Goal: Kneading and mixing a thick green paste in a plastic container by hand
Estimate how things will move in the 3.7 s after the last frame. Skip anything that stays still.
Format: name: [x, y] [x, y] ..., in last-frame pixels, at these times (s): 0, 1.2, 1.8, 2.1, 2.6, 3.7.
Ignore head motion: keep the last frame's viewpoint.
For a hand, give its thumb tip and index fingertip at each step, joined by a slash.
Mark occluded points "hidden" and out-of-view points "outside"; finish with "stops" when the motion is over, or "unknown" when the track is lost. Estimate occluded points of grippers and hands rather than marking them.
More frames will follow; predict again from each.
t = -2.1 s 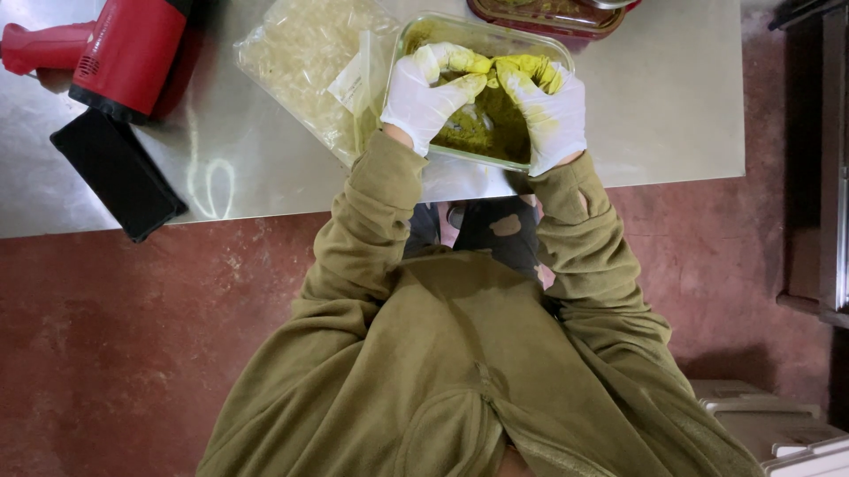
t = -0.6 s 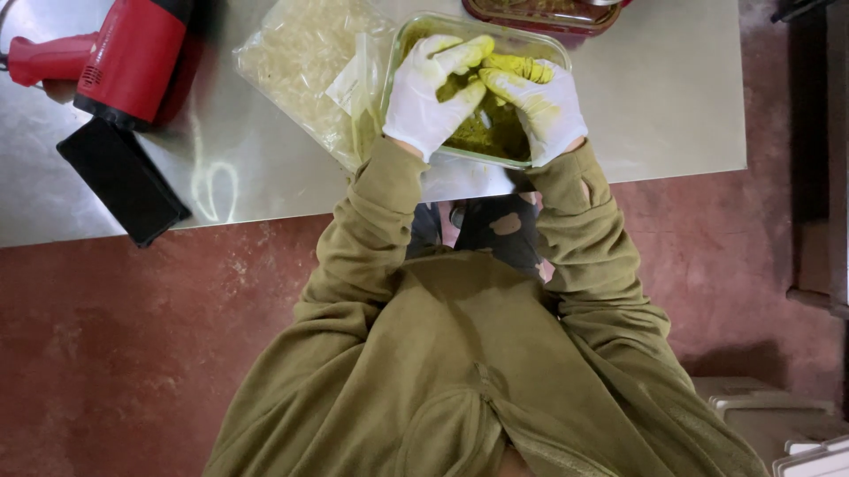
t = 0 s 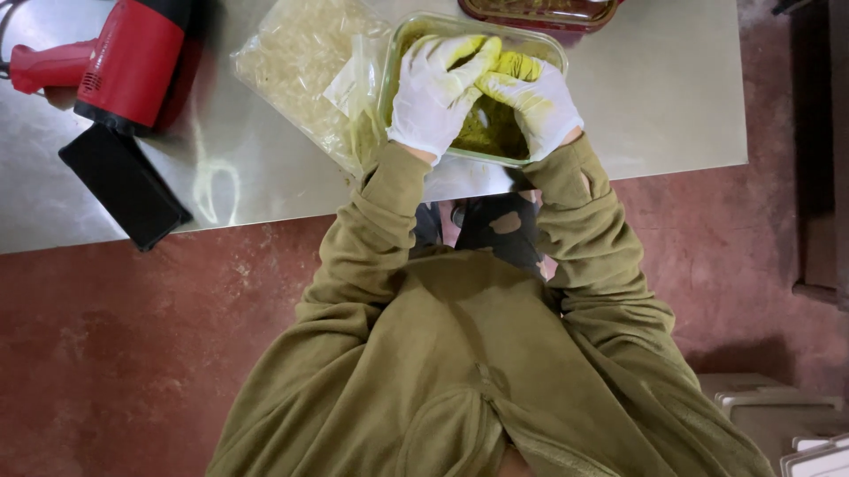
left hand: [475, 85]/[495, 42] [480, 84]/[479, 29] [489, 75]/[487, 36] [484, 81]/[486, 43] [471, 70]/[486, 46] [474, 75]/[476, 44]
right hand: [483, 80]/[480, 61] [490, 71]/[482, 55] [499, 67]/[490, 37] [491, 81]/[483, 46] [488, 79]/[482, 47] [490, 72]/[479, 61]

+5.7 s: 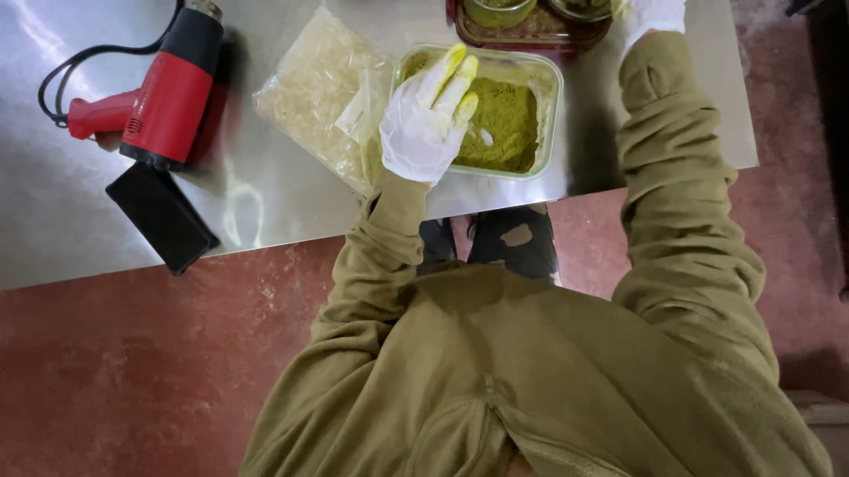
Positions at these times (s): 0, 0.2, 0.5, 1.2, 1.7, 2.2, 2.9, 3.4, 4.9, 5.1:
left hand: [467, 94]/[470, 62] [432, 86]/[433, 63] [343, 91]/[336, 69] [391, 158]/[385, 122] [384, 142]/[379, 132] [356, 144]/[362, 142] [490, 93]/[494, 74] [496, 92]/[495, 71] [504, 88]/[507, 64] [509, 86]/[507, 62]

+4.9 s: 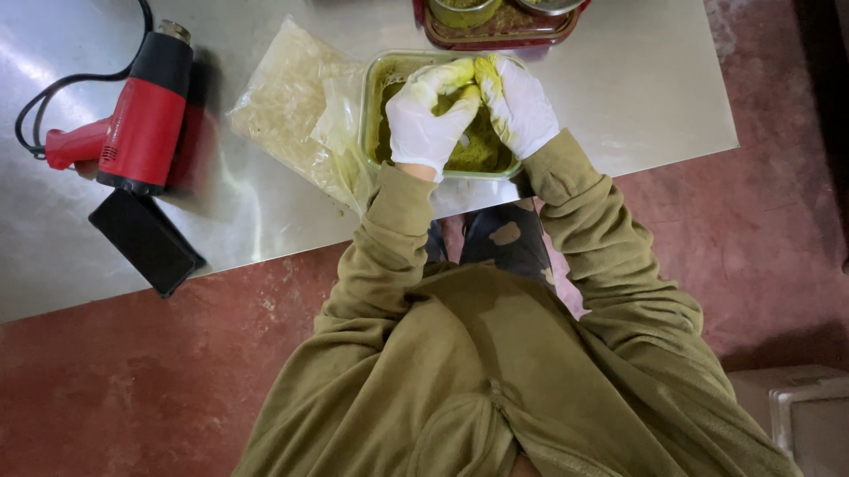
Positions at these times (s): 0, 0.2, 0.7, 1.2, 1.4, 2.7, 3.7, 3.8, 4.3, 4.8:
small capsule: [476, 80] [479, 79] hidden hidden hidden hidden hidden hidden hidden [449, 103]
left hand: [468, 93]/[468, 69] [473, 91]/[469, 67] [473, 136]/[481, 127] [488, 146]/[480, 137] [480, 127]/[480, 123] [484, 155]/[490, 149] [491, 144]/[487, 140] [491, 147]/[487, 136] [497, 151]/[496, 143] [446, 109]/[444, 93]
right hand: [483, 79]/[475, 64] [484, 79]/[474, 63] [492, 59]/[490, 70] [502, 56]/[496, 40] [512, 49]/[510, 30] [503, 51]/[505, 32] [492, 59]/[491, 40] [492, 58]/[488, 41] [493, 68]/[495, 41] [487, 59]/[484, 62]

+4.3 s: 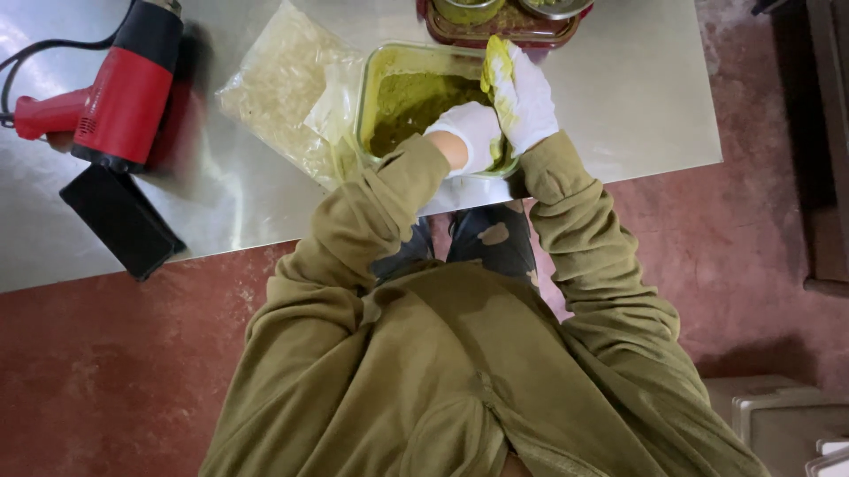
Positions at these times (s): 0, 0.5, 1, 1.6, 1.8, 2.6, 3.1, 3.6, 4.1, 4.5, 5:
small capsule: hidden [453, 95] [460, 89] [464, 89] [467, 87] [467, 85] [465, 87] [468, 78] [470, 81] [476, 91] hidden
left hand: [496, 148]/[495, 140] [450, 101]/[449, 84] [452, 95]/[449, 78] [459, 95]/[454, 82] [461, 95]/[457, 83] [461, 93]/[456, 84] [459, 93]/[456, 84] [465, 86]/[460, 70] [469, 90]/[462, 77] [474, 106]/[469, 82] [464, 92]/[463, 64]
right hand: [498, 63]/[501, 37] [495, 52]/[490, 56] [471, 80]/[467, 76] [474, 79]/[470, 82] [478, 82]/[471, 68] [477, 77]/[475, 79] [477, 83]/[475, 67] [478, 79]/[475, 73] [476, 75]/[476, 81] [478, 77]/[475, 65] [475, 78]/[475, 67]

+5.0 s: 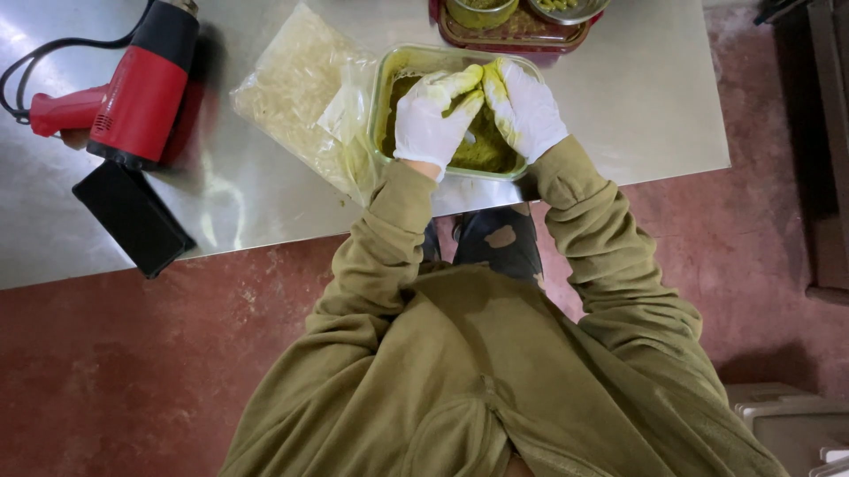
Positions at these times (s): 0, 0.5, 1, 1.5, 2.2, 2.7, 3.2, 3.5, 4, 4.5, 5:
left hand: [477, 98]/[477, 70] [465, 92]/[470, 76] [453, 98]/[454, 84] [461, 104]/[458, 78] [475, 121]/[470, 90] [474, 110]/[467, 87] [458, 110]/[448, 69] [454, 105]/[448, 70] [406, 87]/[410, 58] [350, 170]/[344, 165] [373, 158]/[360, 148]
right hand: [488, 83]/[488, 73] [482, 97]/[470, 77] [475, 91]/[462, 83] [476, 93]/[468, 81] [465, 110]/[465, 106] [462, 106]/[458, 94] [502, 67]/[487, 61] outside/[528, 7] outside [446, 123]/[465, 121] [486, 64]/[449, 84]

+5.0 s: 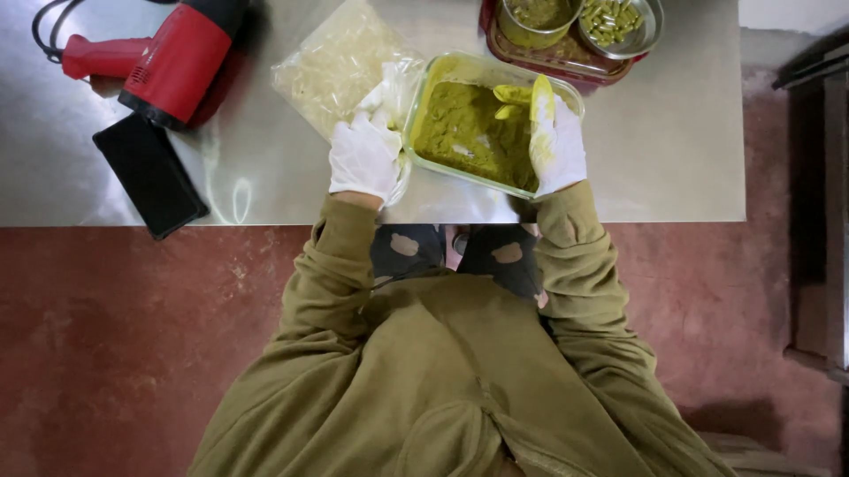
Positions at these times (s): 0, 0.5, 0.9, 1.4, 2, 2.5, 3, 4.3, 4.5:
small capsule: hidden hidden hidden [430, 125] [522, 115] [526, 117] [536, 123] hidden hidden
left hand: [404, 153]/[392, 141] [403, 149]/[393, 133] [391, 140]/[393, 132] [427, 134]/[425, 115] [522, 123]/[519, 106] [524, 122]/[519, 99] [528, 125]/[534, 111] [512, 167]/[513, 169] [510, 165]/[508, 168]
right hand: [544, 80]/[498, 94] [543, 82]/[497, 95] [534, 89]/[494, 102] [502, 112]/[488, 125] [524, 110]/[517, 98] [533, 106]/[519, 93] [546, 95]/[518, 99] [596, 90]/[573, 113] [591, 96]/[578, 78]

